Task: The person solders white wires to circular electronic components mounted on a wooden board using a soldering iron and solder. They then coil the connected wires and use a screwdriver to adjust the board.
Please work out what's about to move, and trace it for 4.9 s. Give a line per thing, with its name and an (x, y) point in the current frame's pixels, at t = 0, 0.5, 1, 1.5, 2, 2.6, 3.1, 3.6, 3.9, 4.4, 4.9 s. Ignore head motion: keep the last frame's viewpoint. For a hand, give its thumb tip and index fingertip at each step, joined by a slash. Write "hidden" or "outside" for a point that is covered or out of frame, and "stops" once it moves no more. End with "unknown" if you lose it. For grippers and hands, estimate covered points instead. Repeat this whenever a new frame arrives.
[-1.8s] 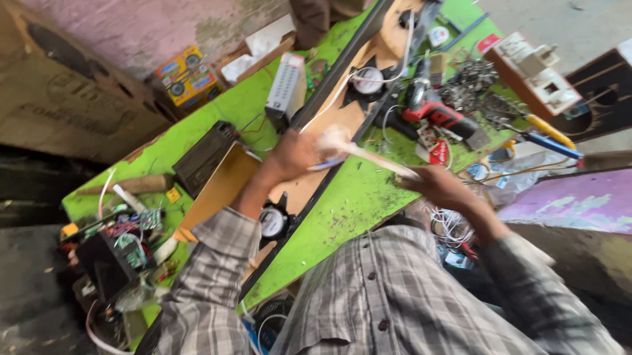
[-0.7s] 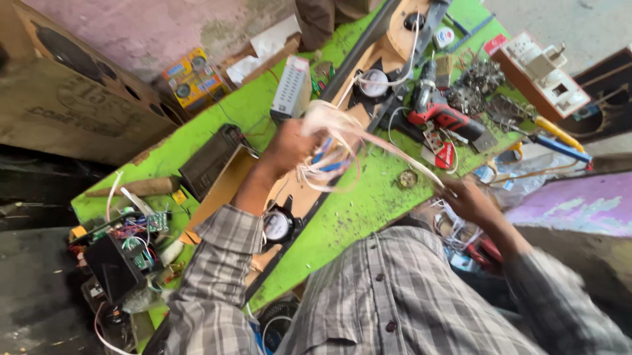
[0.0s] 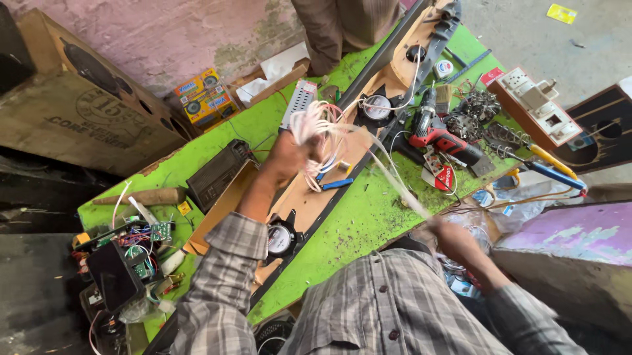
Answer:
coil of white and pink wire: (321, 138) (328, 143) (331, 162) (349, 164) (353, 153) (357, 149) (340, 138) (347, 148) (332, 133) (334, 140) (344, 135)
left hand: (324, 138)/(325, 135) (328, 131)/(327, 139) (335, 161)/(334, 158) (352, 170)/(352, 157) (363, 181)/(362, 160) (369, 177)/(364, 139) (348, 143)/(346, 136) (343, 162)/(336, 135) (337, 147)/(330, 121) (330, 160)/(321, 144) (377, 181)/(335, 130)
right hand: (423, 227)/(427, 223) (422, 220)/(424, 213) (438, 217)/(441, 216) (386, 176)/(393, 177) (374, 186)/(374, 184) (377, 187)/(378, 188) (399, 225)/(399, 232) (412, 189)/(421, 185) (415, 223)/(420, 215) (391, 164)/(390, 153) (395, 105)/(374, 114)

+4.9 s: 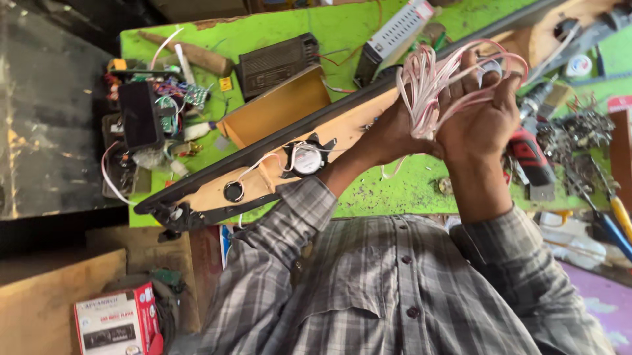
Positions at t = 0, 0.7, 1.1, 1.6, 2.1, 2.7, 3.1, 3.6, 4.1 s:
coil of white and pink wire: (439, 87) (360, 138) (342, 133) (338, 132) (357, 143) (339, 127) (342, 123) (332, 114) (331, 118)
long black wooden speaker board: (380, 118) (403, 111) (397, 106) (404, 105) (419, 132) (404, 112) (407, 100) (395, 94) (394, 97)
left hand: (444, 154)/(433, 77) (344, 152)/(330, 135) (335, 136)/(318, 118) (328, 121)/(320, 106) (345, 134)/(333, 127) (333, 116)/(326, 107) (336, 113)/(332, 94) (330, 105)/(317, 96) (330, 111)/(326, 99)
right hand: (520, 79)/(490, 79) (494, 91)/(453, 97) (486, 77)/(445, 82) (494, 94)/(481, 98) (517, 126)/(509, 131) (494, 88)/(480, 100) (509, 84)/(478, 69) (500, 71)/(460, 69) (487, 74)/(484, 75)

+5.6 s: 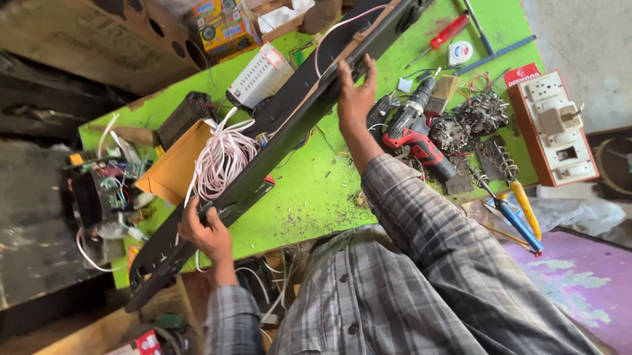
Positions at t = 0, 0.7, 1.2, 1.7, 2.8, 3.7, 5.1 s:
long black wooden speaker board: (281, 128) (288, 106) (289, 102) (286, 103) (290, 130) (317, 145) (339, 74)
left hand: (213, 204)/(198, 196) (407, 17)/(391, 11) (371, 51)/(374, 21) (376, 45)/(367, 30) (294, 166)/(277, 150) (293, 242)/(284, 229) outside
right hand: (338, 53)/(371, 40) (396, 203)/(389, 190) (414, 196)/(408, 184) (416, 194)/(410, 182) (445, 5)/outside (457, 13)/outside (466, 242)/(475, 232)

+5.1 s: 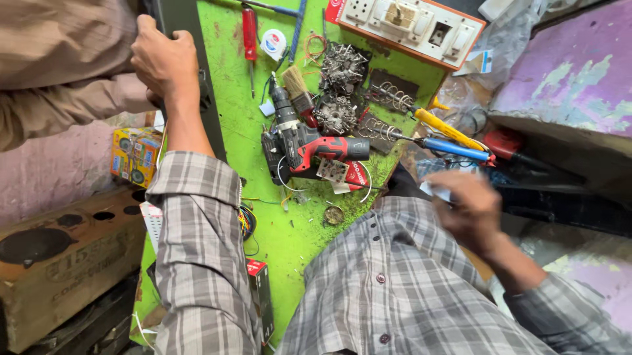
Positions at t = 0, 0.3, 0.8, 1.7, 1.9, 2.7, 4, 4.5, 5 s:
long black wooden speaker board: (212, 158) (208, 180) (191, 169) (196, 184) (196, 185) (200, 181) (222, 176) (218, 179) (222, 182)
yellow soldering iron: (436, 123) (430, 117) (467, 33) (257, 30) (254, 31) (241, 33) (270, 18) (258, 34) (250, 40)
left hand: (171, 29)/(153, 24) (175, 24)/(146, 18) (182, 32)/(156, 29) (189, 47)/(173, 54) (188, 49)/(170, 54) (188, 63)/(175, 65) (186, 58)/(178, 43) (181, 62)/(177, 48) (185, 66)/(181, 52)
right hand: (432, 188)/(429, 176) (440, 137)/(450, 120) (437, 105)/(439, 77) (283, 49)/(276, 32) (279, 50)/(273, 35) (261, 46)/(260, 35) (293, 38)/(290, 23) (277, 53)/(275, 40) (271, 58)/(270, 45)

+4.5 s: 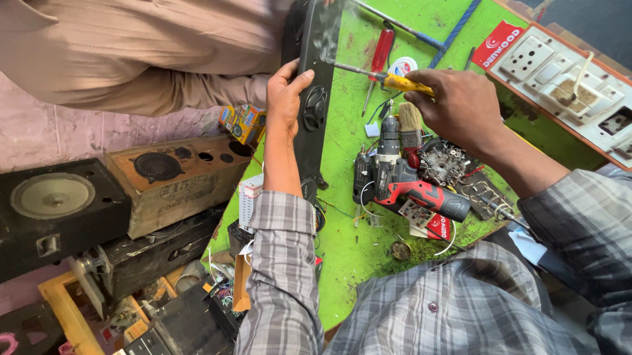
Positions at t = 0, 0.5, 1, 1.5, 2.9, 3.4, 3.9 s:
long black wooden speaker board: (306, 176) (309, 179) (309, 179) (310, 176) (310, 154) (275, 290) (275, 290)
yellow soldering iron: (395, 81) (385, 82) (380, 77) (375, 68) outside hidden hidden
left hand: (312, 73)/(312, 57) (313, 77)/(313, 61) (314, 75)/(311, 63) (316, 72)/(312, 61) (326, 52)/(313, 40) (174, 317)/(169, 298) (265, 353)/(259, 342)
right hand: (407, 95)/(409, 79) (397, 95)/(401, 81) (390, 90)/(391, 76) (387, 83)/(387, 68) outside unknown

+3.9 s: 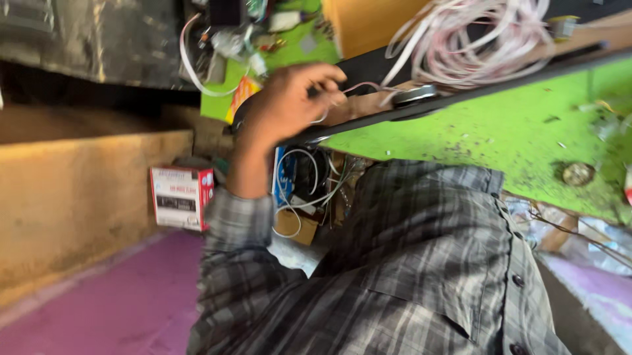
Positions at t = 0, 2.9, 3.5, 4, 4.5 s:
long black wooden speaker board: (543, 59) hidden hidden hidden (379, 105)
yellow soldering iron: hidden (334, 189) (310, 188) stops
right hand: (622, 274)/outside (334, 195)/(337, 196) (308, 190)/(308, 191) (305, 192)/(301, 195) (299, 193)/(304, 192)

